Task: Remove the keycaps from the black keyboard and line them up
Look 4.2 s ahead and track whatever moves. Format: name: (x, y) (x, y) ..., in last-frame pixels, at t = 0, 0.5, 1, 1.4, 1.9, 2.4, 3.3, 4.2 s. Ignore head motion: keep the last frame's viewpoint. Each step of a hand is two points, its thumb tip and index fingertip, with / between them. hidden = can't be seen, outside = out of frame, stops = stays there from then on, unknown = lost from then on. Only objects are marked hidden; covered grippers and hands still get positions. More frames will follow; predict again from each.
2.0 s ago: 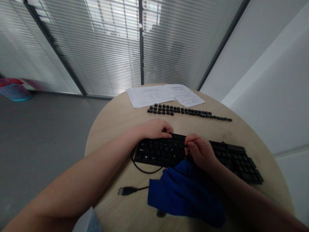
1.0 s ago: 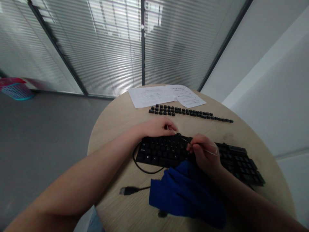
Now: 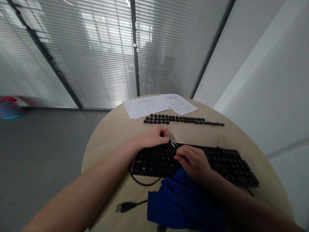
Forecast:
wire keycap puller with black handle: (181, 152) (186, 147) (187, 147) (189, 147) (191, 147) (190, 148) (191, 151) hidden
black keycap: (169, 139) (167, 134) (163, 138) (164, 137) (164, 137) (163, 138) (164, 137) (165, 136)
left hand: (169, 140)/(167, 141) (165, 134)/(163, 136) (162, 139)/(160, 141) (162, 131)/(158, 136) (164, 137)/(165, 138) (163, 137)/(166, 138) (161, 137)/(162, 139) (161, 137)/(163, 137)
right hand: (176, 156)/(176, 158) (181, 145)/(181, 148) (182, 146)/(181, 150) (183, 145)/(182, 151) (184, 145)/(183, 151) (183, 145)/(183, 151) (186, 148)/(185, 155) (190, 138)/(187, 141)

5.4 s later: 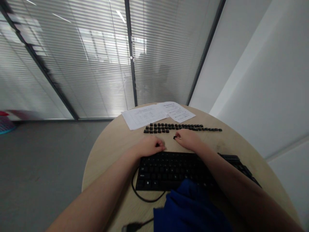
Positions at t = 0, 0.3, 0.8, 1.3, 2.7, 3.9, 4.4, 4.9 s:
wire keycap puller with black handle: hidden hidden hidden hidden hidden (192, 149) (193, 156) (191, 156)
left hand: (164, 148)/(160, 152) (164, 149)/(160, 151) (165, 149)/(161, 152) (165, 149)/(161, 152) (165, 149)/(162, 151) (171, 154)/(166, 154) stops
right hand: (176, 138)/(177, 138) (176, 137)/(176, 136) (177, 138)/(176, 138) (178, 134)/(177, 135) (176, 134)/(172, 133) (190, 148)/(187, 148) (190, 151)/(192, 156) (187, 153)/(190, 157)

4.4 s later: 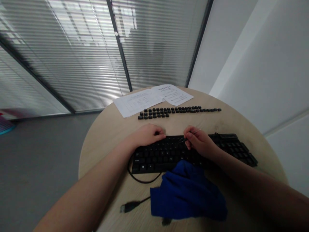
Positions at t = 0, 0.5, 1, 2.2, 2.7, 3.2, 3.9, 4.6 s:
wire keycap puller with black handle: (187, 139) (185, 139) (185, 139) (184, 143) (186, 144) (189, 140) (182, 148) (180, 144)
right hand: (184, 134)/(186, 139) (181, 136)/(184, 140) (178, 143)/(182, 146) (177, 148)/(179, 149) (178, 148)/(180, 149) (181, 142)/(182, 144) (174, 150)/(175, 149) (173, 147)/(173, 146)

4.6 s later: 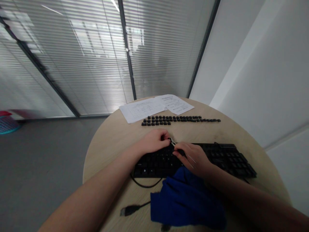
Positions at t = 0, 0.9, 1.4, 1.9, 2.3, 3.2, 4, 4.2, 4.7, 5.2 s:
wire keycap puller with black handle: (181, 151) (186, 148) (185, 148) (187, 148) (187, 149) (187, 150) (187, 149) (188, 150) hidden hidden
black keycap: (169, 140) (164, 137) (160, 136) (156, 135) (155, 136) (156, 136) (163, 136) stops
left hand: (169, 142)/(166, 143) (162, 138)/(161, 140) (159, 136)/(156, 137) (154, 134)/(153, 135) (153, 133)/(156, 135) (154, 133)/(155, 133) (162, 136)/(163, 136) (165, 139)/(166, 137) (160, 140)/(160, 142) (162, 142)/(160, 144)
right hand: (174, 153)/(175, 152) (180, 147)/(180, 151) (180, 147)/(180, 152) (180, 147)/(180, 152) (181, 147)/(180, 152) (180, 147)/(180, 152) (180, 148)/(180, 152) (181, 147)/(180, 152) (186, 140)/(182, 141) (168, 139)/(167, 135)

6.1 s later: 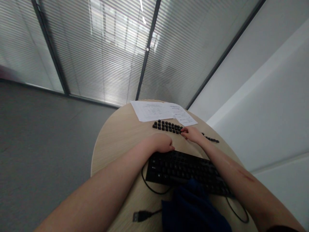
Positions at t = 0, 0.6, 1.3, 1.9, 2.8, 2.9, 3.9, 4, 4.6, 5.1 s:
wire keycap puller with black handle: hidden hidden (222, 144) (209, 154) (206, 158) (206, 158) (204, 159) (204, 159) stops
right hand: (182, 134)/(181, 133) (186, 133)/(186, 134) (226, 141)/(220, 142) (216, 145)/(205, 153) (211, 149)/(202, 158) (210, 149)/(201, 158) (199, 159)/(201, 166) (199, 160)/(201, 166) (197, 162)/(197, 165) (198, 162)/(198, 164)

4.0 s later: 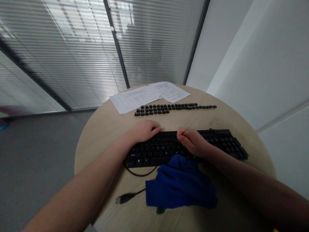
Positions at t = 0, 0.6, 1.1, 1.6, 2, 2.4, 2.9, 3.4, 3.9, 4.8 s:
wire keycap puller with black handle: (183, 135) (183, 135) (184, 136) (194, 129) (186, 136) (183, 139) (180, 139) (183, 134) hidden hidden
black keycap: hidden hidden hidden (178, 135) (169, 131) (166, 130) (165, 129) (164, 126) (154, 127) (150, 126)
left hand: (162, 129)/(156, 133) (162, 129)/(156, 134) (162, 129)/(155, 134) (162, 129)/(156, 134) (162, 127)/(157, 131) (168, 130)/(162, 132) (165, 130)/(162, 132) (163, 126)/(159, 129) (153, 127)/(151, 130) (148, 122)/(147, 124)
right hand: (177, 137)/(182, 142) (177, 139)/(179, 141) (178, 139)/(179, 141) (185, 130)/(185, 134) (178, 137)/(179, 138) (177, 141)/(176, 141) (174, 140)/(173, 139) (181, 132)/(178, 136) (181, 134)/(175, 138) (181, 135)/(176, 140)

